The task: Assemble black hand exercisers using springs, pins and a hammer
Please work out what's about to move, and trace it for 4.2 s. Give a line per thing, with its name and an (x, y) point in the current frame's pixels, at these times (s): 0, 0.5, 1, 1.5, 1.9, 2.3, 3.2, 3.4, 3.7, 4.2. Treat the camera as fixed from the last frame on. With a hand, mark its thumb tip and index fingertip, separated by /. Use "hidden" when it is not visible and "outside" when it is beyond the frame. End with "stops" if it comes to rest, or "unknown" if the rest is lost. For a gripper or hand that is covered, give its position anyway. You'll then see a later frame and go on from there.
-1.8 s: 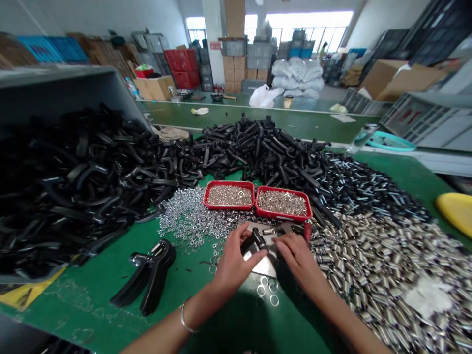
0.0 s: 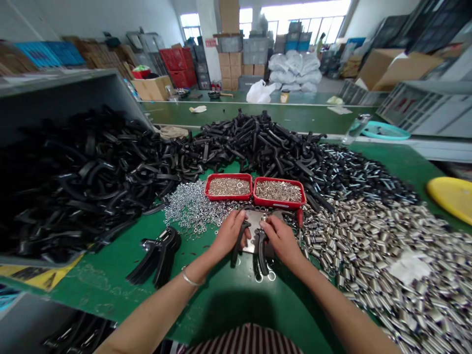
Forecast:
black exerciser handle with fitted spring and adjuster: (261, 252) (264, 254) (260, 255) (253, 246) stops
black curved exerciser handle: (238, 242) (244, 245) (253, 232) (245, 232) (243, 230) (243, 230) (252, 223) (253, 223) (253, 223) (248, 228)
left hand: (245, 211)/(246, 218) (256, 220)/(257, 230) (256, 232)/(256, 227) (257, 222)/(254, 223) (265, 187)/(265, 188) (264, 187)/(264, 190) (254, 228)/(252, 230) (256, 230)/(253, 233) (257, 230)/(257, 228) (259, 206)/(261, 205)
right hand: (262, 223)/(265, 231) (263, 224)/(263, 229) (261, 230)/(257, 236) (263, 219)/(262, 215) (269, 191)/(273, 190) (269, 190)/(270, 190) (269, 219)/(270, 222) (267, 219)/(268, 223) (266, 218)/(267, 221) (268, 218)/(268, 218)

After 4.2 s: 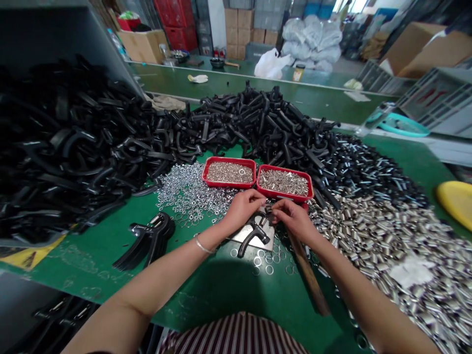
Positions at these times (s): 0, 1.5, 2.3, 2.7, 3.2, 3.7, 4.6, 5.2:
black exerciser handle with fitted spring and adjuster: (251, 236) (259, 228) (256, 227) (258, 226) (259, 226) (251, 233) (249, 229) (250, 226)
black curved exerciser handle: (250, 220) (256, 209) (253, 209) (255, 208) (256, 209) (266, 229) stops
wooden-handled hammer: (303, 262) (312, 247) (312, 250) (354, 262) (315, 253) (352, 245) stops
red-handled pick tool: (305, 209) (305, 209) (305, 209) (305, 209) (305, 209) (304, 212) (288, 206) (278, 203)
left hand: (265, 197)/(267, 197) (260, 228)/(264, 213) (257, 225)/(250, 197) (257, 225)/(252, 198) (259, 225)/(253, 198) (252, 225)/(250, 212) (256, 229)/(256, 214) (255, 229)/(256, 212)
right hand: (273, 211)/(273, 211) (290, 224)/(291, 223) (290, 223)/(293, 228) (330, 224)/(332, 231) (288, 223)/(288, 227) (306, 210)/(312, 219) (285, 205)/(284, 205) (274, 202)/(275, 204)

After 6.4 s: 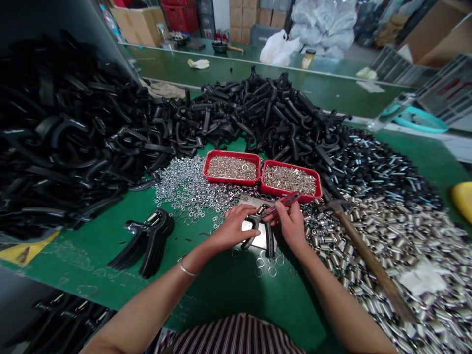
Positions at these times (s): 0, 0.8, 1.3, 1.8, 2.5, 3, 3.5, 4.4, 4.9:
red-handled pick tool: (284, 203) (287, 204) (285, 206) (271, 212) (290, 219) stops
left hand: (259, 233)/(259, 214) (259, 233)/(260, 215) (258, 233)/(260, 214) (260, 231)/(260, 215) (228, 165)/(228, 167) (228, 165)/(229, 166) (250, 202)/(250, 202) (255, 225)/(263, 219) (233, 170)/(235, 170)
right hand: (279, 202)/(279, 203) (285, 202)/(285, 202) (277, 208)/(278, 209) (269, 211)/(268, 212) (252, 175)/(253, 179) (242, 172)/(242, 171) (245, 165)/(242, 166) (275, 219)/(276, 222) (267, 222)/(264, 223)

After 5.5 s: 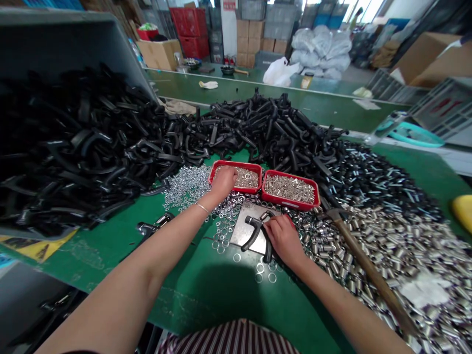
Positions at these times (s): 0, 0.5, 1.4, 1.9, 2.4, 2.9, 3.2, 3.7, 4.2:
black exerciser handle with fitted spring and adjuster: (254, 229) (255, 229) (255, 238) (255, 238) (255, 238) (257, 237) (257, 237) (256, 240) (257, 236)
wooden-handled hammer: (367, 265) (367, 265) (371, 270) (344, 284) (313, 264) (319, 277) (320, 277) (328, 275) (324, 253)
left hand: (235, 176)/(237, 177) (234, 176)/(236, 179) (235, 175)/(236, 179) (233, 169)/(232, 171) (244, 201)/(246, 198) (268, 213)/(269, 216) (270, 214)/(270, 217) (270, 223)/(268, 216) (265, 235)/(261, 227)
right hand: (266, 227)/(266, 230) (267, 226)/(266, 231) (346, 242)/(351, 242) (321, 258)/(321, 266) (289, 246)/(290, 254) (304, 240)/(296, 250) (304, 240)/(297, 248) (304, 236)/(297, 246) (293, 223)/(292, 234)

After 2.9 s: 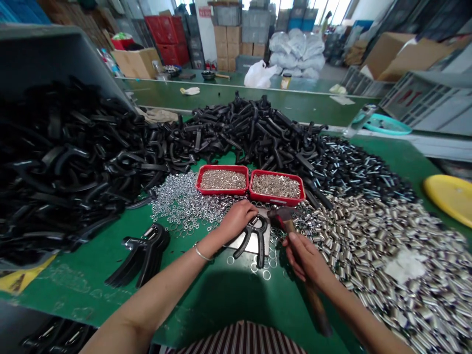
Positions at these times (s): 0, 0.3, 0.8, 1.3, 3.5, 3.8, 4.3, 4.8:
wooden-handled hammer: (304, 267) (305, 268) (311, 264) (306, 243) (300, 270) stops
black exerciser handle with slotted arm: hidden hidden hidden hidden (129, 192) (203, 233) (198, 222) (240, 208)
silver coil spring: hidden hidden hidden hidden hidden hidden (269, 228) (263, 208)
left hand: (256, 212)/(258, 215) (258, 213)/(259, 216) (259, 221)/(257, 215) (254, 234)/(251, 226) (146, 189)/(144, 200) (199, 238)/(204, 230) (203, 224)/(203, 219) (249, 200)/(248, 203)
right hand: (291, 234)/(285, 244) (291, 234)/(286, 243) (290, 230)/(286, 240) (278, 218)/(280, 230) (321, 217)/(322, 217) (326, 218)/(330, 221) (270, 228)/(266, 227) (267, 207)/(268, 208)

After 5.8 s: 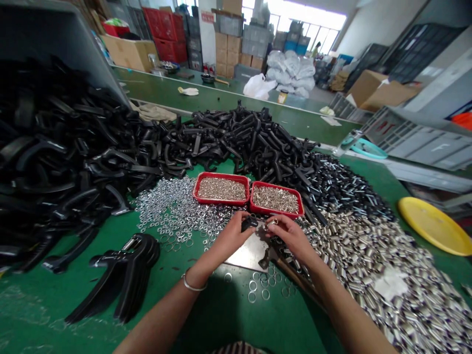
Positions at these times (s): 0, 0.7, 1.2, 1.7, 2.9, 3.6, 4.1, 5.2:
black exerciser handle with slotted arm: (249, 224) (259, 255) (233, 227) (234, 219) (242, 233) (242, 240) (243, 246) (247, 238)
silver coil spring: (271, 222) (268, 235) (226, 198) hidden (238, 211) (237, 213) (247, 218) (247, 218)
adjusting screw with black knob: hidden hidden hidden hidden (291, 232) (282, 235) (261, 242) (255, 236)
left hand: (255, 229)/(253, 218) (265, 256)/(270, 237) (237, 206)/(238, 210) unknown
right hand: (270, 226)/(269, 223) (269, 231)/(268, 229) (235, 227)/(233, 230) (240, 226)/(241, 227) (293, 236)/(289, 222) (295, 238)/(298, 231) (264, 251)/(264, 243) (260, 238)/(254, 257)

